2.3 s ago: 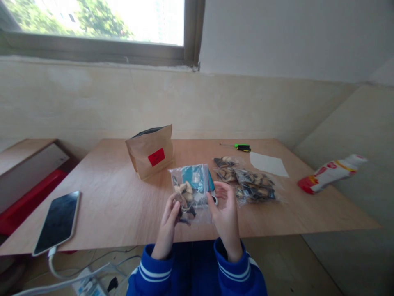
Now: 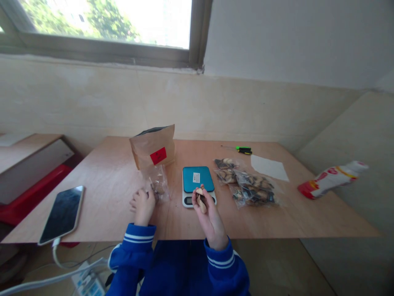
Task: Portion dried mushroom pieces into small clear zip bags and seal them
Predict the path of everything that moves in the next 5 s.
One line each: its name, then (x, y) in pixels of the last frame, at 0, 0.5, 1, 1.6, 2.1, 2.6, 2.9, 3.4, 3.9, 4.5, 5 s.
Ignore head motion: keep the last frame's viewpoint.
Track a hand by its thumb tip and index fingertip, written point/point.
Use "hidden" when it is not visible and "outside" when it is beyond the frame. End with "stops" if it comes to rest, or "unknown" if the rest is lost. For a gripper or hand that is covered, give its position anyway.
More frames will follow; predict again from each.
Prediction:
clear zip bag of dried mushrooms: (157, 184) (152, 199) (152, 199) (152, 199) (152, 199) (152, 199) (146, 194) (137, 194) (136, 198) (145, 201) (150, 196)
brown paper pouch with red label: (154, 150) (160, 146) (167, 163) (161, 169) (164, 161) (162, 150) stops
handful of dried mushroom pieces: (201, 198) (208, 199) (192, 172) (175, 159) hidden hidden hidden hidden hidden hidden hidden
handful of dried mushroom pieces: hidden hidden hidden hidden hidden hidden hidden hidden hidden (186, 145) (167, 129)
left hand: (150, 188)/(144, 186) (155, 143)/(150, 126) (167, 170)/(170, 165) (164, 179)/(172, 179) (162, 165)/(168, 157) (146, 187)/(140, 185) (149, 190)/(148, 194) (145, 188)/(146, 189) (149, 186)/(148, 185) (148, 196)/(150, 199) (149, 194)/(148, 193)
right hand: (203, 189)/(203, 187) (210, 188)/(211, 186) (192, 163)/(189, 161) (167, 166)/(163, 162) (177, 154)/(165, 156) (182, 182)/(175, 184) (172, 190)/(165, 194) (160, 195)/(160, 185) (162, 195)/(161, 191) (186, 138)/(185, 136) (163, 127)/(160, 128)

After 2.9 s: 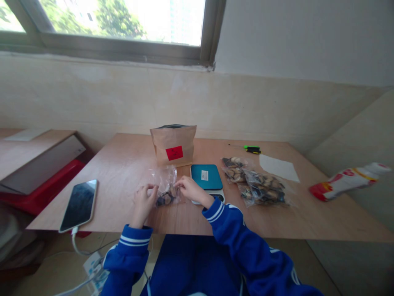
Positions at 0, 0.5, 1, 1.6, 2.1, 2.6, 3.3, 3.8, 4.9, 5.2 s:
clear zip bag of dried mushrooms: (165, 187) (166, 185) (168, 189) (169, 193) (169, 189) (172, 185) (155, 192) (147, 191) stops
handful of dried mushroom pieces: hidden hidden hidden (197, 143) (177, 127) hidden hidden hidden hidden hidden
left hand: (159, 186)/(157, 190) (156, 183)/(157, 184) (160, 182)/(159, 181) (159, 191)/(160, 194) (159, 190)/(157, 189) (164, 193)/(166, 192) (149, 198)/(148, 195) (143, 200)/(144, 198) (140, 201)/(141, 199) (141, 200)/(141, 197)
right hand: (181, 187)/(174, 191) (171, 191)/(170, 181) (174, 191)/(171, 187) (197, 136)/(196, 134) (174, 124)/(171, 125) (177, 127)/(169, 128) (182, 139)/(176, 138) (178, 176)/(178, 176) (170, 174)/(169, 175) (171, 177)/(171, 175)

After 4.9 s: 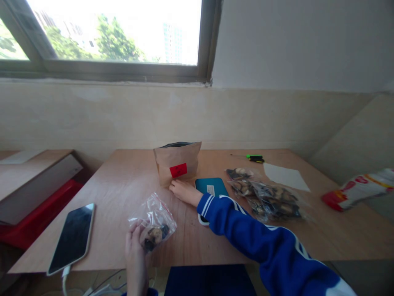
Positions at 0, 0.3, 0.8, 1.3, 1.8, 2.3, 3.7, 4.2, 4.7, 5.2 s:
clear zip bag of dried mushrooms: (155, 224) (155, 223) (146, 226) (151, 217) (162, 214) (167, 215) (180, 213) (179, 212) (174, 215) (164, 212)
small dried mushroom piece: (172, 185) (173, 190) (170, 140) hidden hidden hidden hidden hidden hidden hidden
left hand: (143, 227)/(143, 223) (144, 226)/(143, 222) (134, 228)/(134, 224) (136, 224)/(143, 215) (148, 222)/(154, 210) (157, 215)/(157, 207) (168, 217)/(163, 202) (166, 213)/(162, 202) (163, 215)/(155, 204) (152, 219)/(151, 208)
right hand: (173, 191)/(172, 192) (175, 194)/(174, 192) (175, 145)/(170, 141) (184, 161)/(177, 160) (173, 210)/(172, 205) (170, 231)/(174, 222) (175, 218)/(175, 216) (175, 216)/(171, 215) (175, 215)/(175, 213) (177, 211)/(172, 215)

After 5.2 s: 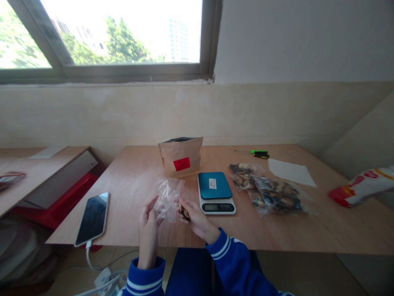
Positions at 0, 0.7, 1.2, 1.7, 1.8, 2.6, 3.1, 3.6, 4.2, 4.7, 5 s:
clear zip bag of dried mushrooms: (168, 201) (158, 205) (165, 206) (163, 204) (162, 204) (165, 204) (163, 203) (164, 193) (147, 192) (147, 195) (147, 195)
clear zip bag of dried mushrooms: (273, 196) (273, 196) (273, 196) (273, 196) (273, 196) (273, 196) (273, 196) (273, 196) (273, 196) (274, 191) (233, 203)
handful of dried mushroom pieces: (184, 213) (186, 127) (185, 139) hidden hidden hidden hidden hidden hidden hidden hidden
left hand: (158, 206)/(157, 198) (145, 213)/(146, 206) (153, 213)/(154, 206) (151, 212)/(151, 204) (150, 212)/(150, 203) (154, 211)/(154, 204) (151, 211)/(151, 204) (154, 203)/(150, 195) (147, 193)/(149, 189) (200, 206)/(200, 198) (214, 211)/(211, 201)
right hand: (180, 200)/(175, 204) (179, 122)/(177, 125) (177, 140)/(177, 141) (183, 142)/(177, 138) (184, 155)/(178, 155) (188, 148)/(185, 147) (192, 152)/(187, 141) (180, 203)/(181, 203) (240, 180)/(240, 173) (286, 176)/(279, 170) (247, 185)/(241, 177)

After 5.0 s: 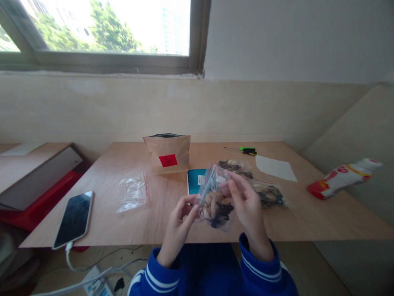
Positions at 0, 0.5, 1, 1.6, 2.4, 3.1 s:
clear zip bag of dried mushrooms: (215, 199) (197, 190) (185, 201) (193, 211) (193, 209) (188, 213)
left hand: (199, 207)/(197, 197) (206, 210)/(204, 213) (195, 207)/(197, 215) (198, 217)/(197, 229) (182, 208)/(183, 198) (175, 208)/(180, 209)
right hand: (231, 181)/(227, 173) (202, 203)/(203, 202) (197, 211)/(193, 211) (210, 204)/(212, 211) (208, 207)/(206, 202) (182, 217)/(178, 208)

